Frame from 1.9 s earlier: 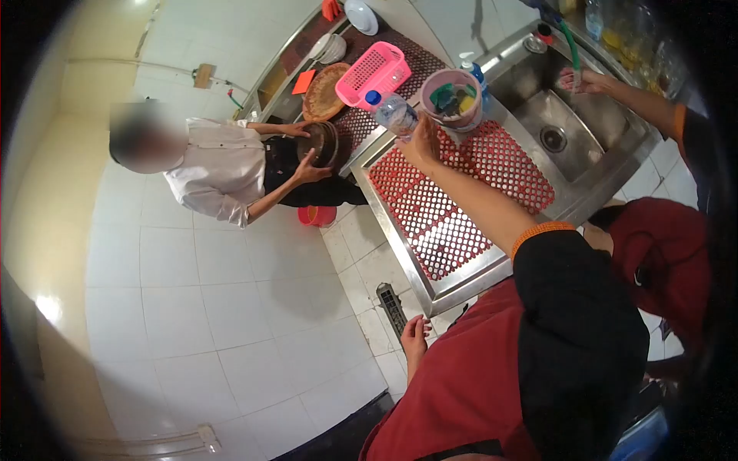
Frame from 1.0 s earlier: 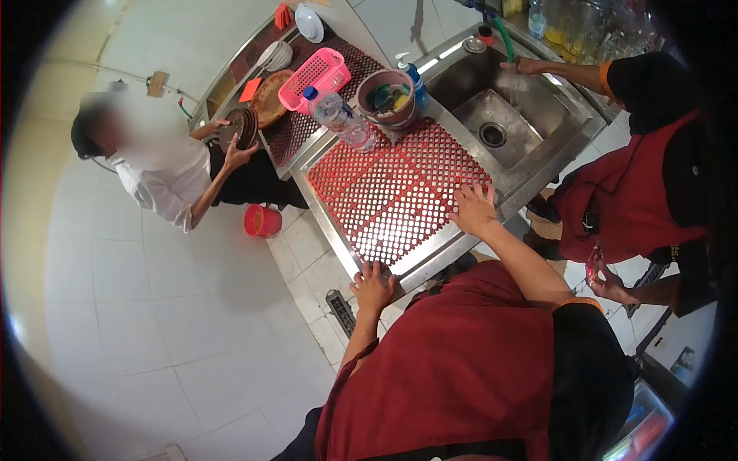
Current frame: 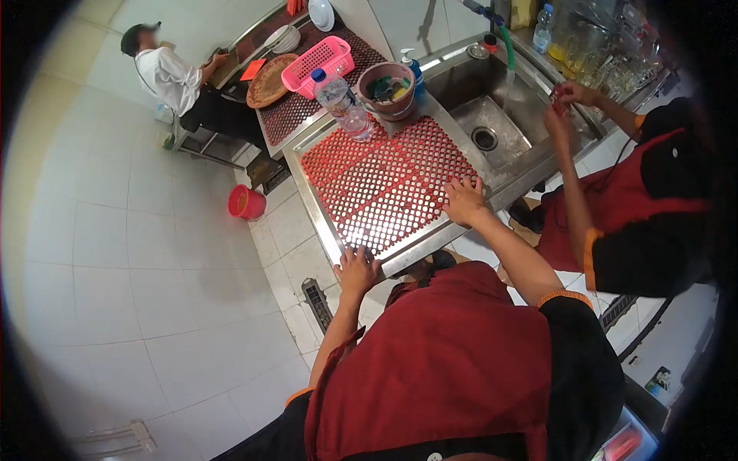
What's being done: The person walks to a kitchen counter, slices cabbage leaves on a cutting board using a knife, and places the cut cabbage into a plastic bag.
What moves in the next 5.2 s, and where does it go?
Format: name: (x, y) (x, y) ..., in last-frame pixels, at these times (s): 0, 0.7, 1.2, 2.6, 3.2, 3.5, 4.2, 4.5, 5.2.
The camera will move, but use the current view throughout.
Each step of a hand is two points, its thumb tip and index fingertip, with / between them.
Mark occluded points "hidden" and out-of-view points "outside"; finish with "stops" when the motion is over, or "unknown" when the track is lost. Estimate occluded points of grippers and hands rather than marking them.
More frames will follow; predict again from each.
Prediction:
left hand: (378, 263)/(363, 250) (415, 298)/(419, 300) (397, 350)/(403, 352) (352, 194)/(341, 187) (362, 199)/(344, 186) (363, 194)/(350, 183) (544, 331)/(542, 327) (530, 279)/(515, 279) (614, 180)/(607, 178)
right hand: (449, 203)/(448, 186) (460, 279)/(465, 275) (526, 369)/(528, 371) (539, 318)/(538, 318) (497, 328)/(495, 330) (492, 324)/(490, 326) (533, 359)/(530, 358) (545, 372)/(542, 373) (617, 310)/(614, 310)

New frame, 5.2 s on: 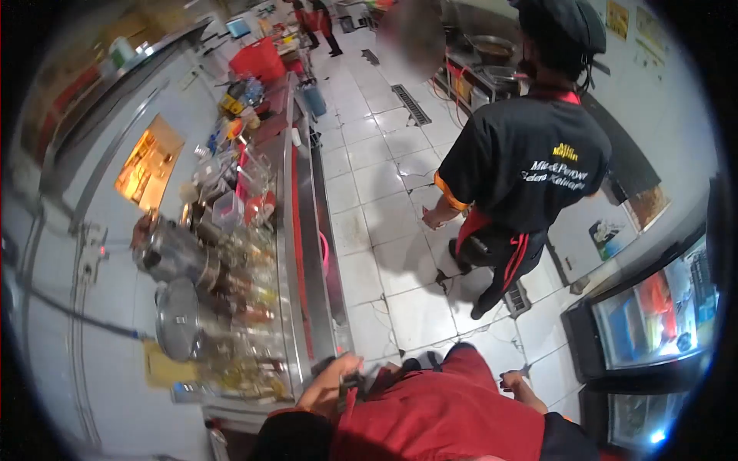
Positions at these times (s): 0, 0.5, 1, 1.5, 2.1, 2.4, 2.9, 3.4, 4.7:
left hand: (363, 358)/(359, 367) (348, 269)/(345, 282) (331, 180)/(333, 189) (320, 97)/(321, 101) (316, 78)/(316, 81) (320, 31)/(322, 33) (302, 17)/(301, 19) outside (366, 3)/(367, 4)
right hand: (500, 379)/(499, 381) (439, 263)/(441, 265) (388, 148)/(391, 151) (355, 108)/(359, 111) (365, 66)/(366, 69) (367, 63)/(367, 65) (352, 1)/(352, 1) (368, 28)/(368, 29) (371, 2)/(371, 4)

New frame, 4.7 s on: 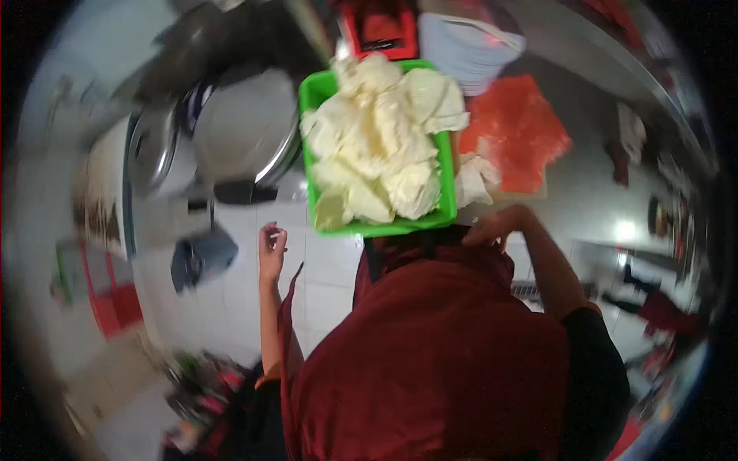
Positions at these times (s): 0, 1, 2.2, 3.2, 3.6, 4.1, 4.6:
green-handled knife: hidden (528, 176) (508, 178) (546, 167) (592, 204) stops
red plastic bag: (512, 130) (512, 130) (512, 130) (512, 130) (552, 109) (579, 125) (634, 174)
flat pale cabbage leaf piece: (475, 179) (475, 179) (492, 168) (499, 169) (503, 165) (559, 192) (586, 152)
left hand: (288, 236)/(275, 223) (478, 213)/(469, 191) (498, 203)/(483, 181) (500, 174)/(493, 159) (499, 172)/(495, 151) (567, 182)/(563, 176) (598, 147)/(601, 135)
right hand: (468, 240)/(471, 246) (546, 175)/(544, 166) (531, 201)/(533, 196) (560, 192)/(563, 186) (569, 158)/(583, 147) (603, 147)/(604, 135) (629, 181)/(631, 167)

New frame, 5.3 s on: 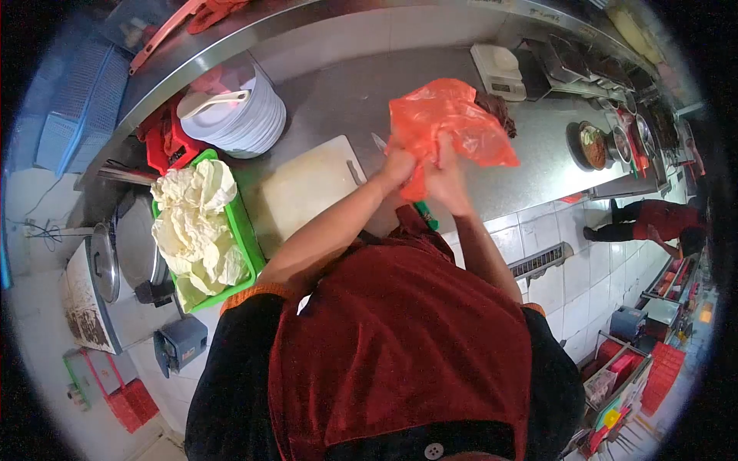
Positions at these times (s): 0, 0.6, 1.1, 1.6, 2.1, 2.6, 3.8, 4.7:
green-handled knife: (417, 205) (417, 205) (417, 205) (417, 205) (417, 205) (417, 205) (417, 205) (392, 179)
red plastic bag: (445, 127) (442, 114) (428, 108) (357, 123) (312, 109) (350, 123) (345, 90) (339, 89)
flat pale cabbage leaf piece: (399, 136) (423, 132) (422, 125) (355, 109) (310, 87) (350, 117) (348, 97) (348, 97)
left hand: (425, 140)/(423, 125) (401, 135)/(387, 109) (361, 62)/(366, 63) (271, 98)/(271, 98) (265, 121)/(256, 96) (300, 130)/(313, 114) (312, 119)/(315, 73) (222, 192)/(211, 182)
right hand: (424, 160)/(435, 140) (471, 145)/(472, 133) (494, 99)/(486, 95) (414, 99)/(415, 77) (357, 103)/(345, 81) (381, 112)/(376, 95) (349, 98)/(348, 86) (419, 206)/(424, 193)

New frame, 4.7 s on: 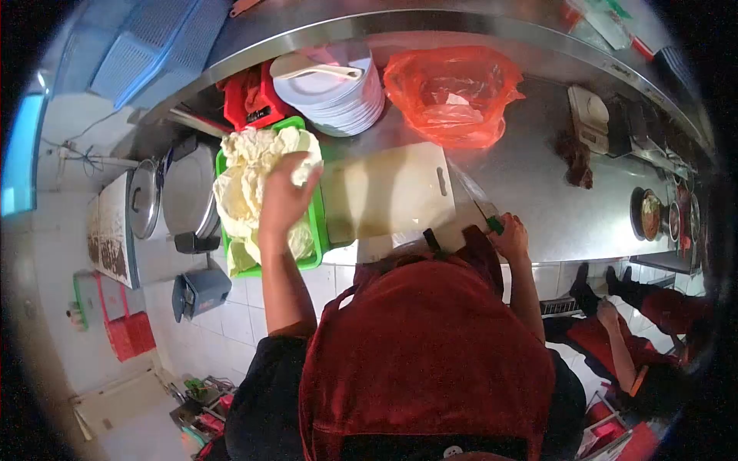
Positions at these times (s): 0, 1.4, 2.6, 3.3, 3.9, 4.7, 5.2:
green-handled knife: (479, 201) (469, 250) (441, 215) (437, 182) (451, 178) (438, 214) (472, 240)
rounded pale cabbage leaf: (300, 161) (397, 194) (403, 214) (402, 236) (404, 249) (389, 232) (389, 232)
crinkled pale cabbage leaf: (295, 144) (351, 181) stops
small cabbage stem piece: hidden hidden hidden hidden (387, 181) (363, 136) (459, 88)
left hand: (321, 173)/(310, 158) (403, 208)/(407, 193) (403, 205)/(400, 184) (403, 224)/(399, 210) (375, 198)/(373, 193) (332, 147)/(339, 145) (403, 127)/(385, 111)
right hand: (495, 233)/(503, 222) (466, 274)/(472, 275) (442, 255)/(453, 255) (408, 230)/(424, 216) (429, 230)/(437, 214) (437, 246)/(447, 243) (462, 270)/(468, 270)

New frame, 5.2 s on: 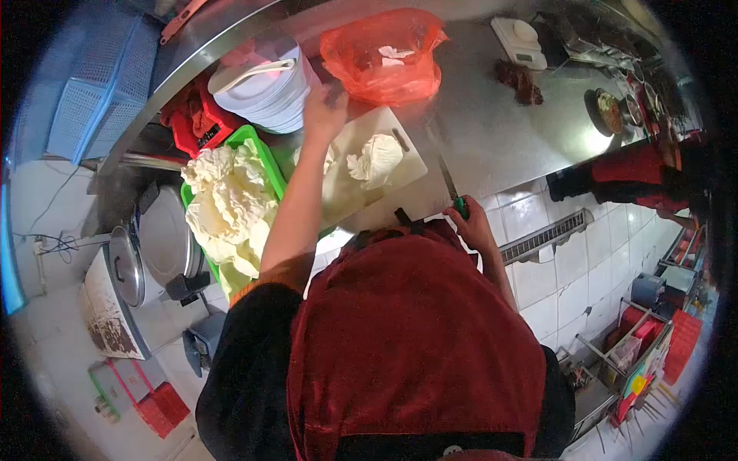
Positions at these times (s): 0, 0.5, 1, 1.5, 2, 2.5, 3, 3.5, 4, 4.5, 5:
green-handled knife: (447, 179) (383, 162) (375, 121) (363, 174) (362, 167) (354, 182) (352, 185) (354, 183) (356, 181) (356, 179) (357, 168)
crinkled pale cabbage leaf: (326, 158) (329, 163) (328, 171) (328, 173) (331, 173) (334, 175) (334, 176) (334, 176) (334, 175) (336, 175) (341, 183)
left hand: (347, 96)/(326, 89) (326, 163)/(302, 171) (340, 181)/(325, 172) (340, 183)/(332, 181) (348, 189)/(332, 179) (344, 197)/(337, 192) (347, 193)/(336, 178) (346, 193)/(333, 179) (347, 192)/(333, 178) (347, 194)/(334, 182) (343, 189)/(328, 183)
right hand: (449, 210)/(455, 209) (396, 199)/(399, 201) (389, 151)/(393, 145) (391, 199)/(396, 190) (387, 195)/(392, 184) (383, 211)/(388, 198) (383, 212)/(387, 205) (382, 214)/(388, 205) (386, 208)/(390, 202) (389, 207)/(391, 199) (387, 196)/(391, 183)

